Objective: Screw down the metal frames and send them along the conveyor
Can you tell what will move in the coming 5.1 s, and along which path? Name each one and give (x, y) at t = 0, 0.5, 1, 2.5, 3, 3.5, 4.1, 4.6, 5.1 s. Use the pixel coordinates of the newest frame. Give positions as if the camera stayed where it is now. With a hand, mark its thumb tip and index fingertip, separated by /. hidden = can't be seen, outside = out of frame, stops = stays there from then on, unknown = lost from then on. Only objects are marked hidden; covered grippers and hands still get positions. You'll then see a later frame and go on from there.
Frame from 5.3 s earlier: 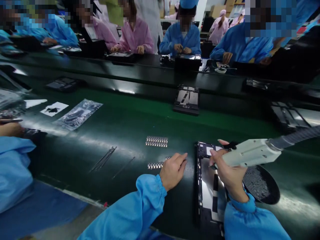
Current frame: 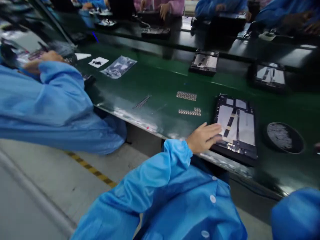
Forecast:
white electric screwdriver: hidden hidden hidden outside outside outside (266, 84) (262, 87) (274, 90)
black and silver metal frame: (235, 127) (229, 130) (229, 130) hidden (234, 131) stops
left hand: (221, 140)/(224, 133) (201, 125)/(205, 120) (200, 127)/(204, 126) unknown

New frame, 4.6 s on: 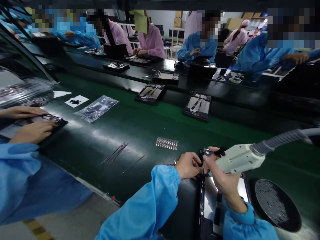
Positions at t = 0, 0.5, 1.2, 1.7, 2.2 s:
white electric screwdriver: (239, 159) (252, 168) outside outside outside
partly used strip of metal clips: (173, 163) (174, 165) (190, 167) (186, 167) (186, 167)
left hand: (203, 171)/(201, 165) (177, 166)/(173, 157) (187, 167)/(182, 169) (200, 172)/(198, 172) (201, 175)/(204, 174)
right hand: (205, 156)/(209, 153) (211, 160)/(218, 149) (298, 175)/(309, 175) (290, 173)/(298, 173) (305, 181)/outside

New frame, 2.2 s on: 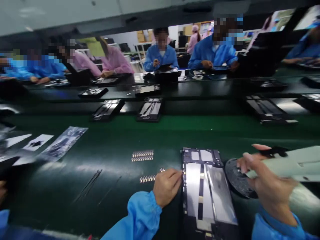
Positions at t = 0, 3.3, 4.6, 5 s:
white electric screwdriver: (293, 165) (202, 154) (273, 150) (274, 151)
right hand: (242, 152)/(253, 147) (193, 160)/(195, 154) (243, 148)/(248, 147) (244, 150)/(249, 147)

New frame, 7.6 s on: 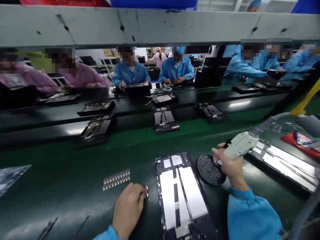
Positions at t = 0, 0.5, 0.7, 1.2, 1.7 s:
white electric screwdriver: (240, 145) (229, 141) (229, 141) (228, 141) (202, 150)
partly used strip of metal clips: (143, 193) (124, 200) stops
left hand: (143, 189)/(144, 195) (153, 189)/(154, 191) (153, 189)/(154, 190) (155, 185)/(157, 185) (157, 185)/(160, 183)
right hand: (212, 147)/(219, 146) (208, 143)/(212, 138) (209, 143)/(212, 137) (208, 143)/(212, 141) (174, 162)/(180, 152)

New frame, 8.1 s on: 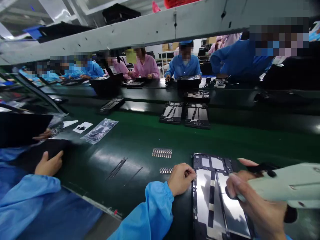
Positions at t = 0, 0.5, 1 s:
white electric screwdriver: (285, 185) (213, 154) (214, 159)
left hand: (195, 176)/(196, 177) (195, 176)/(192, 168) (187, 165)/(186, 163)
right hand: (232, 174)/(238, 163) (188, 158)/(194, 149) (188, 162)/(193, 159)

